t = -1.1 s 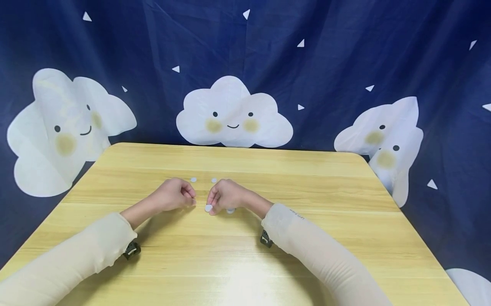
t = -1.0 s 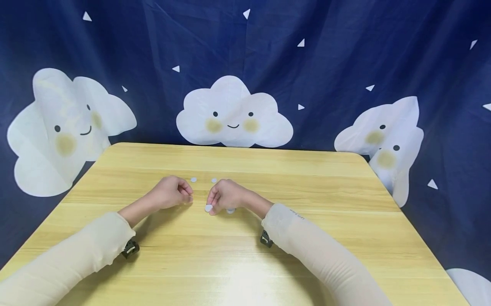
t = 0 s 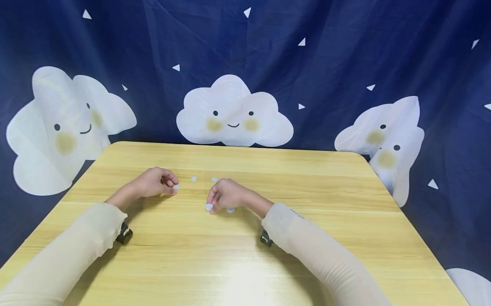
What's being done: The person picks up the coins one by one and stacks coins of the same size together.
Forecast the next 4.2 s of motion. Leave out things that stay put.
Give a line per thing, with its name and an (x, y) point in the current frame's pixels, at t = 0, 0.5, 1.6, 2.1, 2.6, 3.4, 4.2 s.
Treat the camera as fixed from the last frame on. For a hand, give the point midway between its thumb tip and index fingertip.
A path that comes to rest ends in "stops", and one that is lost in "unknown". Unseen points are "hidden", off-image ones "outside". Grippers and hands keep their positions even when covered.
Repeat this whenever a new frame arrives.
small silver coin: (176, 187) (178, 188) (190, 207) stops
left hand: (174, 189) (175, 190) (186, 210) stops
right hand: (207, 210) (207, 211) (208, 210) (208, 210) (209, 204) (214, 179) (211, 181)

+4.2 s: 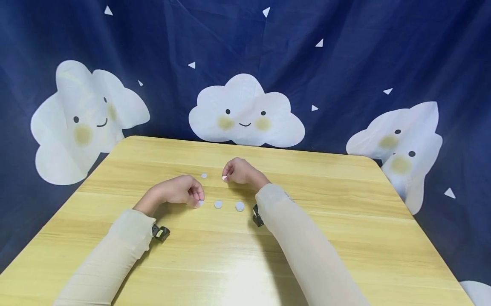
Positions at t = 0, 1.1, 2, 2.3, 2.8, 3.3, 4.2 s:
small silver coin: (225, 178) (222, 188) (205, 201) (203, 201) stops
right hand: (222, 179) (220, 188) (205, 199) (203, 200) (200, 202) (200, 200) (200, 205)

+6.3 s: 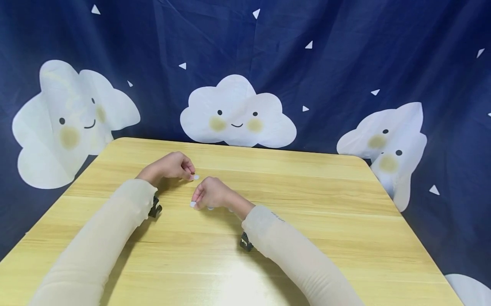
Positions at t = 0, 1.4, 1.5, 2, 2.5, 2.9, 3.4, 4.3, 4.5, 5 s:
small silver coin: (196, 177) (192, 178) (191, 177) (190, 180) (189, 191) (185, 199) (189, 203) stops
left hand: (190, 177) (188, 179) (187, 178) (187, 180) (185, 191) (182, 198) (184, 204) (187, 206) (187, 204) (185, 208)

